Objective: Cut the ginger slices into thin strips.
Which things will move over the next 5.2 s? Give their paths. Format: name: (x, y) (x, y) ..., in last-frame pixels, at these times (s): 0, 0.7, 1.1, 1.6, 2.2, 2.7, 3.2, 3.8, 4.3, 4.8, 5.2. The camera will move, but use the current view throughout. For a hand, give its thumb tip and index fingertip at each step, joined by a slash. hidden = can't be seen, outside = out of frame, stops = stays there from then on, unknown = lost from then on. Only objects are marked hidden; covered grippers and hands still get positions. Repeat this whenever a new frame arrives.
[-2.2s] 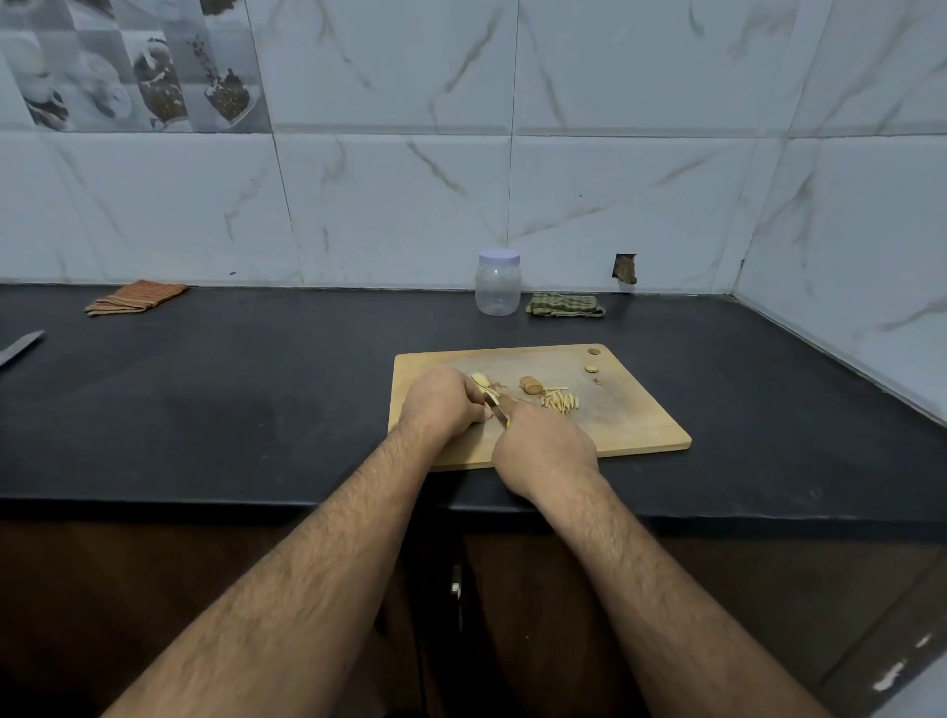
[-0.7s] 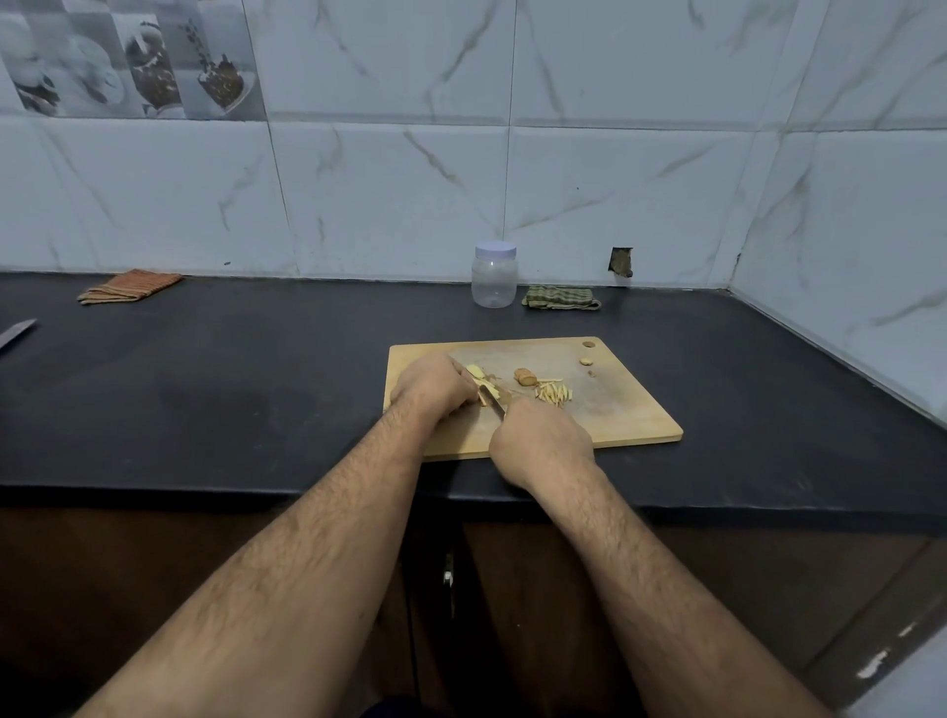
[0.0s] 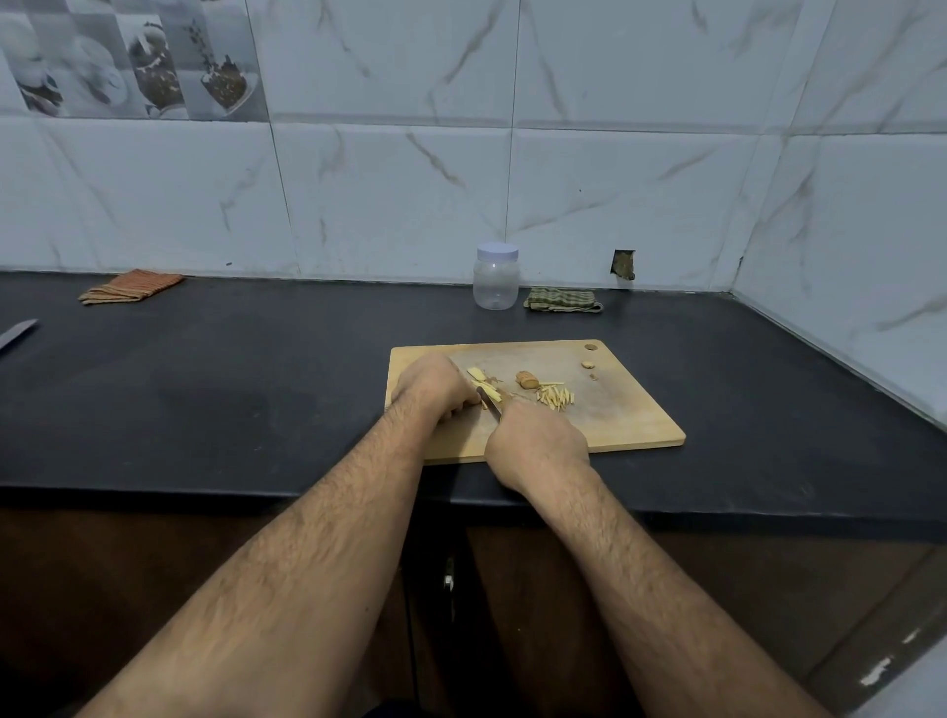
small knife with yellow handle: (493, 409) (500, 426) (508, 425) (514, 420) (478, 392) (502, 390) (527, 407) (569, 386) (571, 385) (571, 387) (566, 395)
pale ginger slice: (488, 392) (489, 391) (489, 391) (488, 389) (485, 384) (500, 394) (517, 405) stops
brown ginger chunk: (528, 380) (528, 380) (528, 380) (528, 380) (528, 380) (528, 380) (528, 380) (528, 380) (524, 362) (516, 355) (513, 357)
left hand: (476, 397)/(470, 404) (475, 400)/(469, 403) (476, 396)/(469, 400) (475, 392)/(468, 400) (431, 369)/(439, 374) (440, 369)/(448, 379) (443, 370)/(449, 379) (511, 363)/(501, 354) (523, 361)/(518, 361) (520, 356)/(507, 348) (463, 343)/(479, 339)
right hand: (511, 432)/(505, 421) (516, 455)/(509, 444) (523, 447)/(517, 438) (528, 437)/(526, 438) (489, 415)/(491, 421) (516, 423)/(516, 434) (542, 430)/(538, 438) (579, 405)/(577, 411) (581, 406)/(581, 411) (582, 406)/(581, 417) (586, 410)/(581, 425)

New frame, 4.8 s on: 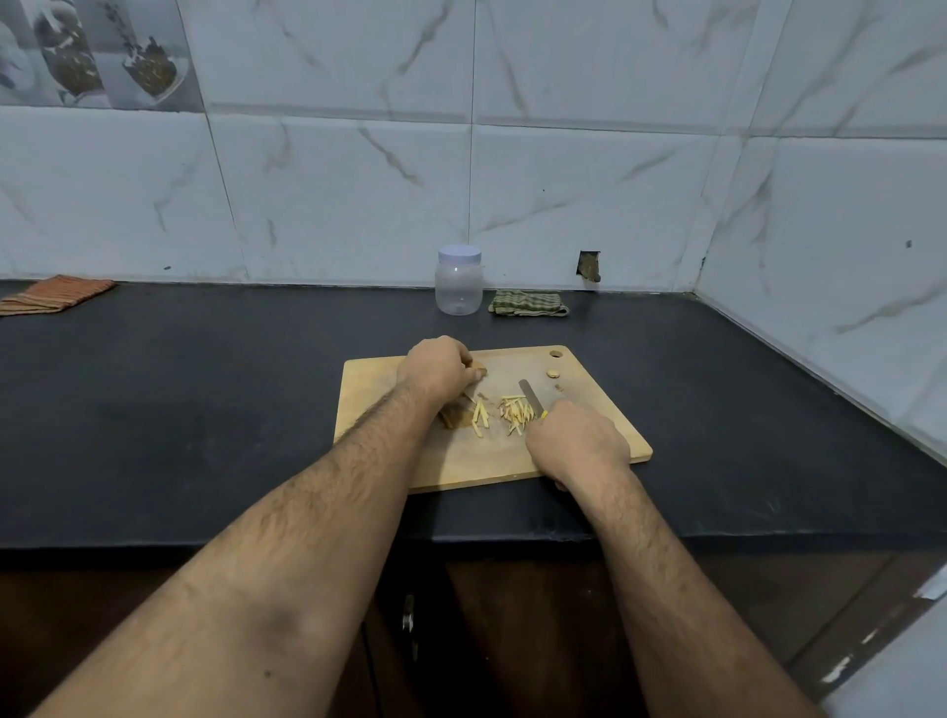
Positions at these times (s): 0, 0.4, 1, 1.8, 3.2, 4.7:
small knife with yellow handle: (536, 404) (530, 414) (495, 419) (490, 434) (455, 412) (451, 411)
pale ginger slice: (436, 389) (436, 389) (438, 392) (436, 407) (451, 417) (451, 418)
left hand: (483, 369)/(469, 360) (422, 357)/(439, 351) (426, 380)/(441, 384) (435, 393)/(429, 399) (447, 415)/(449, 408) (445, 411)/(448, 418)
right hand: (547, 424)/(547, 436) (551, 430)/(546, 446) (508, 444)/(507, 458) (501, 454)/(504, 467) (484, 448)/(456, 407) (478, 452)/(456, 428)

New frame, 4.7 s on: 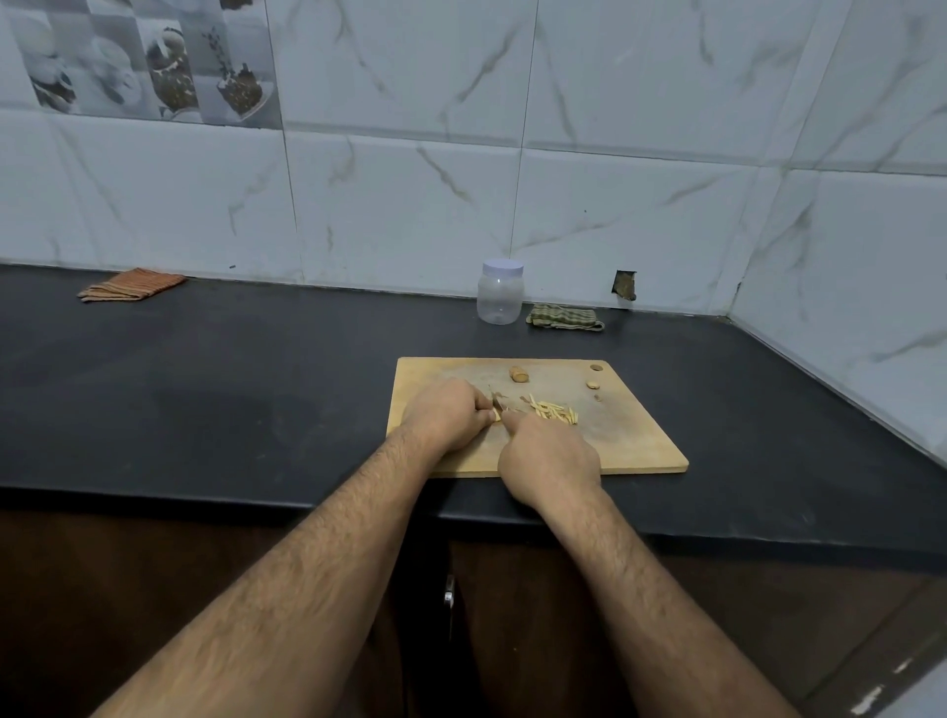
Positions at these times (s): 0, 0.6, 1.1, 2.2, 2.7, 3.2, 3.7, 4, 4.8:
small knife with yellow handle: (500, 406) (507, 432) (509, 417) (503, 422) (508, 421) (498, 410) (502, 429) (509, 426) (497, 410)
left hand: (490, 409)/(491, 416) (491, 408)/(492, 405) (491, 410)/(490, 394) (490, 407)/(492, 404) (485, 409)/(493, 413) (487, 410)/(491, 411) (488, 408)/(491, 409) (488, 407)/(489, 401) (488, 409)/(489, 411)
right hand: (524, 444)/(502, 422) (531, 474)/(505, 431) (534, 452)/(514, 408) (524, 462)/(498, 428) (530, 459)/(508, 413) (522, 442)/(499, 404) (521, 475)/(500, 438) (533, 467)/(509, 426) (516, 439)/(494, 401)

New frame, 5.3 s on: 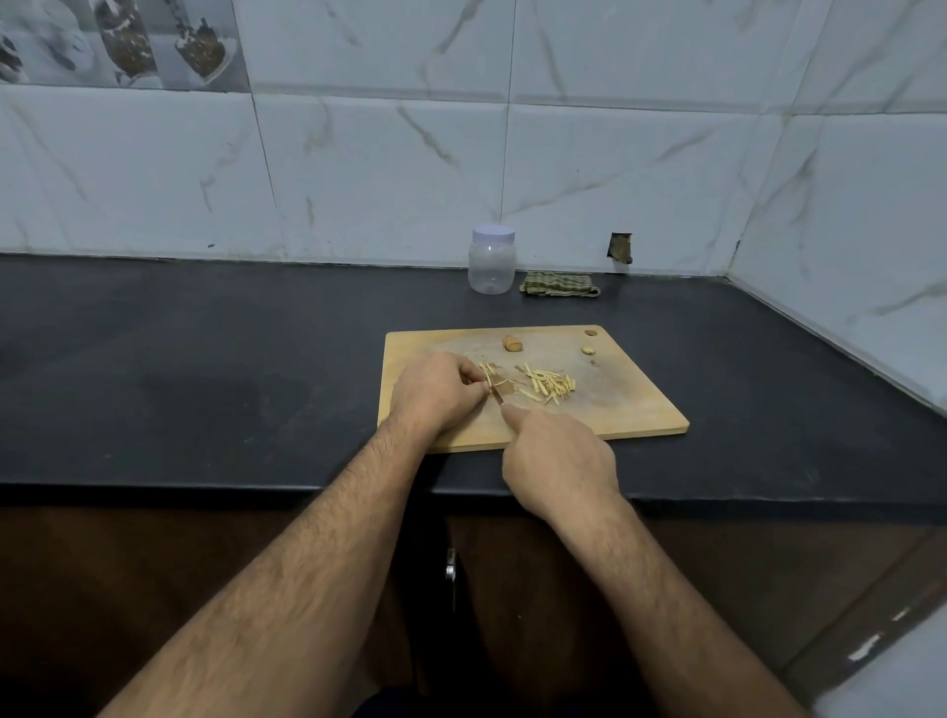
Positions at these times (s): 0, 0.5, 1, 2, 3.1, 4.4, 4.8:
small knife with yellow handle: (500, 401) (507, 393) (489, 379) (491, 380) (489, 381) (503, 400) (489, 385)
right hand: (524, 442)/(500, 403) (527, 425)/(506, 387) (514, 405)/(483, 374) (511, 412)/(485, 375) (518, 414)/(490, 370) (528, 432)/(501, 394) (510, 417)/(487, 374)

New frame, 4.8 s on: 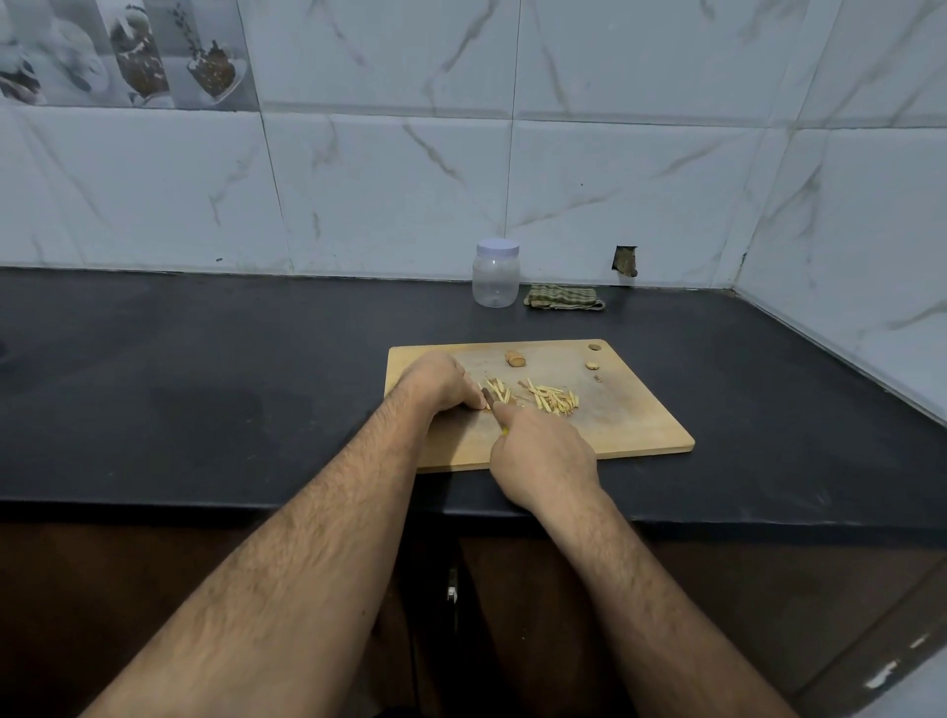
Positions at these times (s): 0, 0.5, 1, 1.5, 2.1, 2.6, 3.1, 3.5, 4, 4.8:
small knife with yellow handle: (491, 403) (490, 404) (497, 411) (515, 429) (477, 389) (499, 397) (543, 413) (514, 396) (548, 419) (537, 382)
pale ginger slice: (493, 391) (494, 392) (493, 392) (494, 392) (497, 385) (508, 387) (515, 387) hidden hidden hidden
left hand: (487, 406)/(469, 399) (489, 405)/(472, 399) (484, 406)/(468, 400) (474, 401)/(474, 401) (440, 367)/(454, 377) (445, 367)/(456, 377) (446, 370)/(457, 383) (446, 372)/(457, 385) (448, 372)/(459, 381) (464, 372)/(471, 373)
right hand: (513, 436)/(490, 391) (513, 445)/(488, 395) (528, 460)/(497, 419) (530, 453)/(507, 413) (483, 415)/(473, 389) (524, 435)/(504, 381) (560, 435)/(542, 391) (540, 425)/(516, 396) (567, 439)/(545, 392) (548, 404)/(553, 391)

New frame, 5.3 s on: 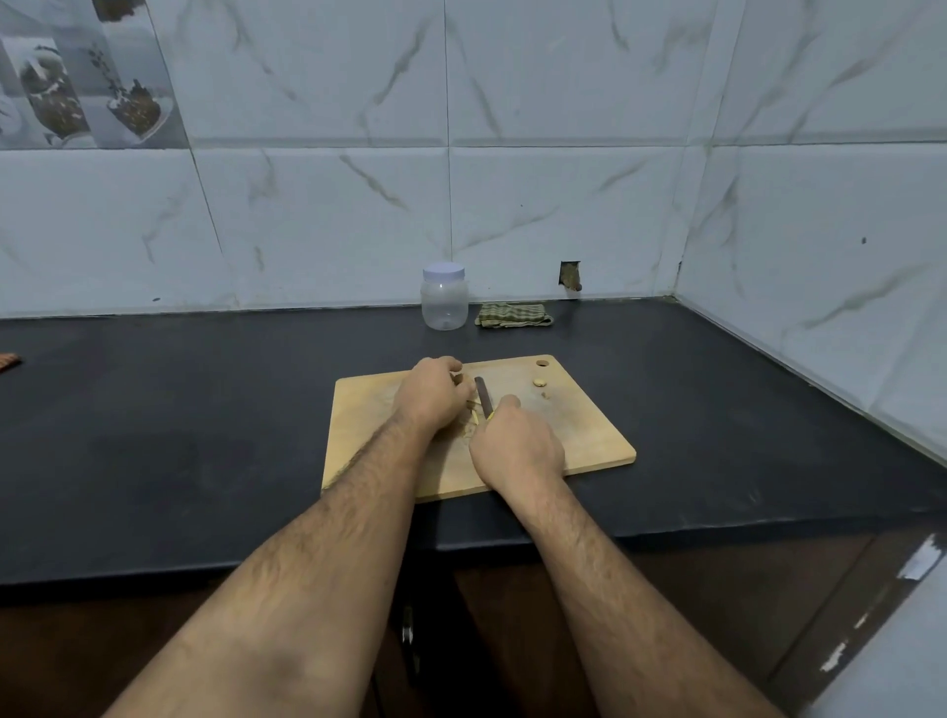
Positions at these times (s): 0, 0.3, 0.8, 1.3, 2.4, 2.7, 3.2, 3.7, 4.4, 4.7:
small knife with yellow handle: (485, 403) (487, 402) (468, 406) (447, 426) (433, 418) (432, 418) (429, 419) (444, 445) (450, 432) (444, 421)
brown ginger chunk: (457, 376) (456, 384) (431, 407) (426, 416) stops
left hand: (468, 378)/(458, 365) (467, 380)/(461, 374) (431, 405)/(429, 394) (434, 419)/(428, 408) (431, 419)/(427, 408) (429, 420)/(427, 408) (428, 419)/(430, 412) (432, 417)/(428, 405) (427, 411)/(429, 405) (425, 411)/(427, 408)
right hand: (493, 417)/(504, 413) (493, 417)/(503, 412) (482, 428)/(484, 421) (463, 444)/(463, 437) (451, 436)/(445, 430) (451, 438)/(444, 428) (436, 427)/(439, 431) (460, 462)/(458, 454) (468, 449)/(466, 443) (464, 439)/(461, 437)

